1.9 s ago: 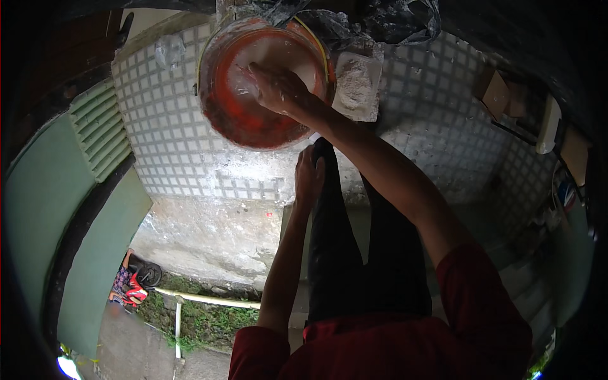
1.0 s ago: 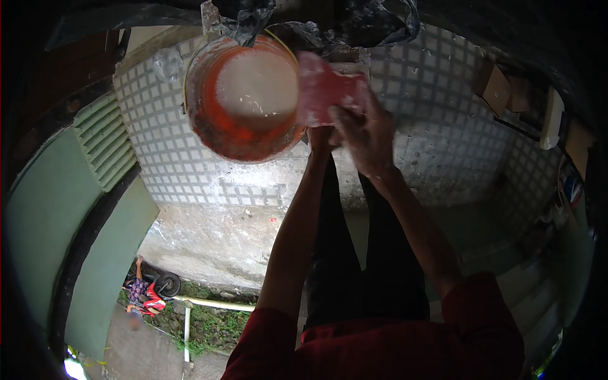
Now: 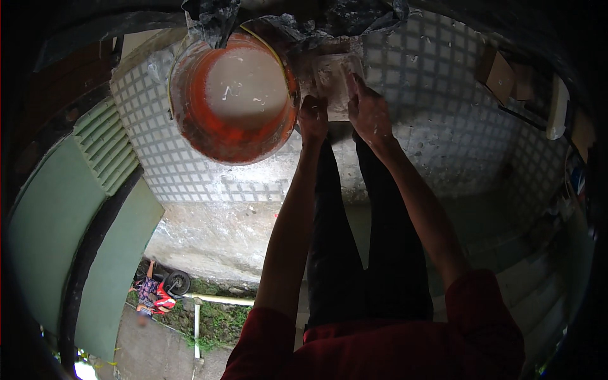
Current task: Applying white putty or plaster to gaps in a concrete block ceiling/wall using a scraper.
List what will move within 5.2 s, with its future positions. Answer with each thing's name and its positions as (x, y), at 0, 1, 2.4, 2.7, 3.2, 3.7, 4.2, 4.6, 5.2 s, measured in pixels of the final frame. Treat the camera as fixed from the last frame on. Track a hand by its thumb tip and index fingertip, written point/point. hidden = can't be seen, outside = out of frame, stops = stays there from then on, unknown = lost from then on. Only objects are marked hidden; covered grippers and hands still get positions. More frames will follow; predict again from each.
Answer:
red plastic scraper: (351, 86) (535, 181) hidden hidden hidden hidden hidden hidden hidden
clear rectangular tub of putty: (333, 85) (554, 203) hidden hidden hidden hidden hidden hidden hidden
left hand: (320, 101)/(320, 102) (456, 151)/(447, 120) unknown
right hand: (353, 98)/(353, 77) (526, 203)/(544, 164) unknown

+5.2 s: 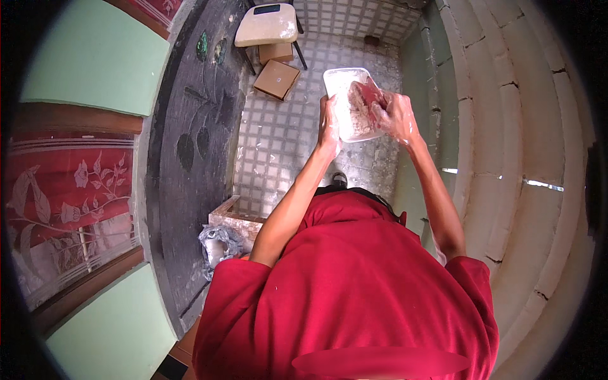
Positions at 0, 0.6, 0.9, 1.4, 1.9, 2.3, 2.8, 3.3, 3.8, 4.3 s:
red plastic scraper: (368, 98) (376, 96) (383, 104) (381, 105) (374, 112) (392, 105) (394, 109) (411, 100) (405, 112) (399, 122)
clear rectangular tub of putty: (354, 104) (366, 109) (370, 111) (374, 112) (377, 108) (377, 112) (382, 121) (389, 119) (390, 124) (394, 129)
left hand: (330, 98)/(339, 96) (344, 99)/(363, 92) (347, 99)/(366, 94) (352, 101)/(371, 94) (356, 103)/(372, 98) (357, 103)/(375, 99) (361, 110)/(378, 108) (365, 110)/(380, 105) (368, 113)/(382, 110) (371, 116)/(387, 114)
right hand: (375, 104)/(378, 105) (384, 109)/(386, 101) (391, 113)/(386, 98) (390, 114)/(392, 106) (377, 121)/(383, 115) (399, 118)/(401, 111) (400, 119)/(401, 112) (416, 108)/(418, 102) (410, 122)/(412, 120) (405, 132)/(405, 127)

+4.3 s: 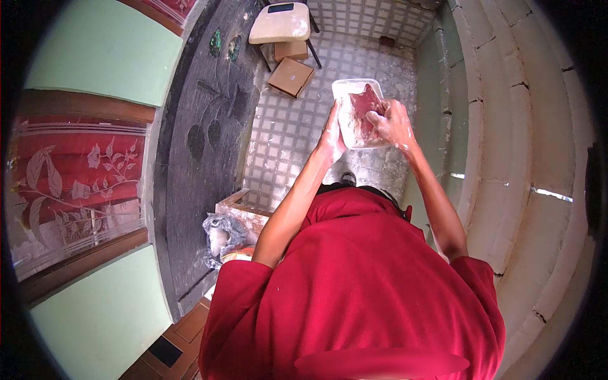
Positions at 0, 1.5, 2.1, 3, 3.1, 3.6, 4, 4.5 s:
red plastic scraper: (366, 105) (356, 81) (347, 87) (310, 128) (245, 196) (216, 308) (231, 308) (238, 299)
clear rectangular tub of putty: (362, 114) (339, 99) (334, 105) (296, 146) (246, 207) (218, 314) (234, 314) (242, 304)
left hand: (335, 100)/(358, 99) (298, 92)/(338, 85) (299, 89)/(333, 77) (264, 143)/(291, 125) (222, 207)/(235, 188) (214, 316)/(211, 310) (233, 319)/(229, 313) (243, 310)/(239, 305)
right hand: (370, 115)/(374, 111) (359, 87)/(359, 87) (355, 93)/(352, 85) (314, 137)/(319, 132) (244, 201)/(248, 184) (190, 305)/(191, 305) (219, 299)/(221, 299) (234, 282)/(234, 282)

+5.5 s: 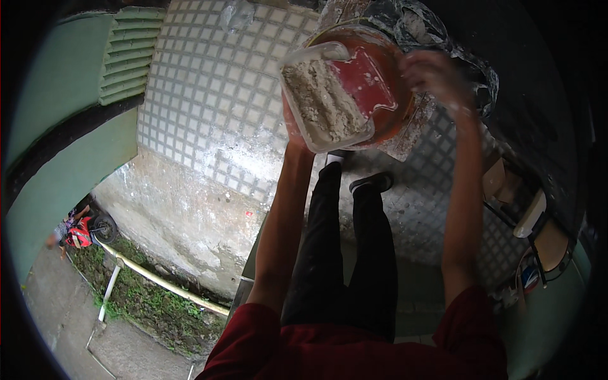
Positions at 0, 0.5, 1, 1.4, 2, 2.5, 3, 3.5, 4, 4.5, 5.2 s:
red plastic scraper: (362, 83) (340, 80) (446, 67) hidden outside outside outside outside outside stops
clear rectangular tub of putty: (326, 97) (305, 100) (398, 110) hidden outside outside outside outside (504, 376) stops
left hand: (280, 86)/(308, 68) (257, 95)/(282, 74) (314, 91)/(359, 55) unknown
right hand: (409, 65)/(400, 67) (374, 88)/(360, 87) (485, 183)/(470, 128) unknown

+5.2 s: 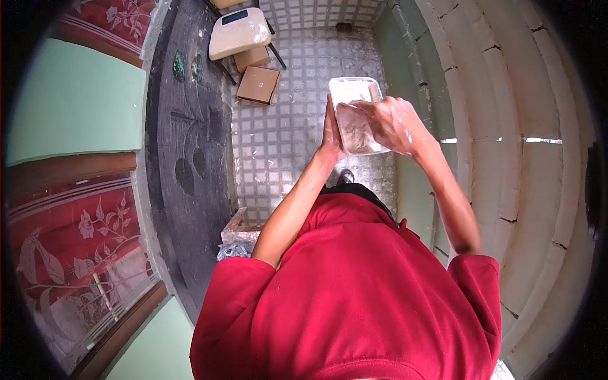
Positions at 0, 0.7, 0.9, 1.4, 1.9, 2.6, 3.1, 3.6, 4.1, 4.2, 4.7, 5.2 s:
red plastic scraper: (353, 110) (365, 82) (364, 83) (370, 68) (371, 99) (386, 104) (400, 100) (399, 108) (389, 118) (393, 117) (417, 117) (422, 122)
clear rectangular tub of putty: (360, 116) (354, 96) (352, 93) (363, 89) (366, 95) (370, 101) (381, 105) (387, 114) (382, 119) (385, 121) (381, 126) (374, 127)
left hand: (326, 95)/(362, 94) (317, 79)/(352, 74) (315, 78)/(351, 71) (329, 72)/(358, 64) (335, 80)/(366, 74) (334, 82)/(374, 77) (350, 85)/(386, 80) (359, 94)/(392, 89) (356, 103)/(386, 97) (356, 102)/(388, 95) (349, 105)/(384, 98) (338, 106)/(379, 100)
right hand: (380, 126)/(359, 105) (371, 89)/(372, 81) (372, 87)/(374, 84) (380, 76)/(381, 67) (386, 108)/(380, 92) (393, 116)/(390, 97) (407, 110)/(405, 98) (406, 116)/(402, 108) (396, 125)/(398, 116) (402, 126)/(404, 118) (421, 121)/(418, 120) (426, 124)/(423, 121)

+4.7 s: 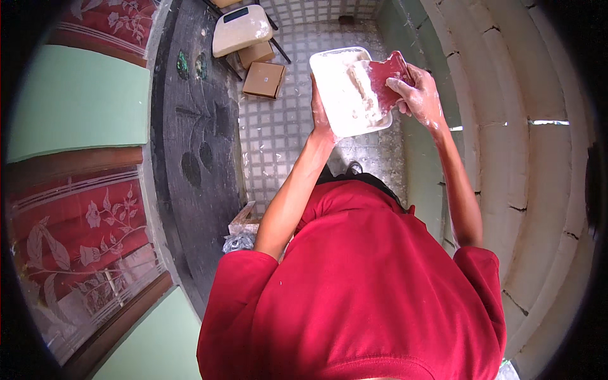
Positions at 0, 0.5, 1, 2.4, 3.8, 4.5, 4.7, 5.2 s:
red plastic scraper: (388, 80) (393, 83) (392, 80) (402, 52) (371, 45) (386, 68) (384, 73) (401, 79)
clear rectangular tub of putty: (351, 92) (344, 95) (341, 90) (339, 63) (346, 70) (341, 77) (339, 79) (344, 72)
left hand: (314, 74)/(353, 65) (306, 77)/(347, 68) (299, 75)/(339, 65) (301, 52)/(337, 42) (307, 50)/(343, 42) (305, 60)/(338, 48) (299, 64)/(333, 51) (301, 61)/(339, 46)
right hand: (391, 82)/(390, 83) (396, 84)/(394, 83) (397, 81)/(394, 79) (409, 54)/(407, 55) (402, 51)/(381, 31) (412, 76)/(391, 57) (414, 83)/(391, 63) (427, 97)/(412, 72)

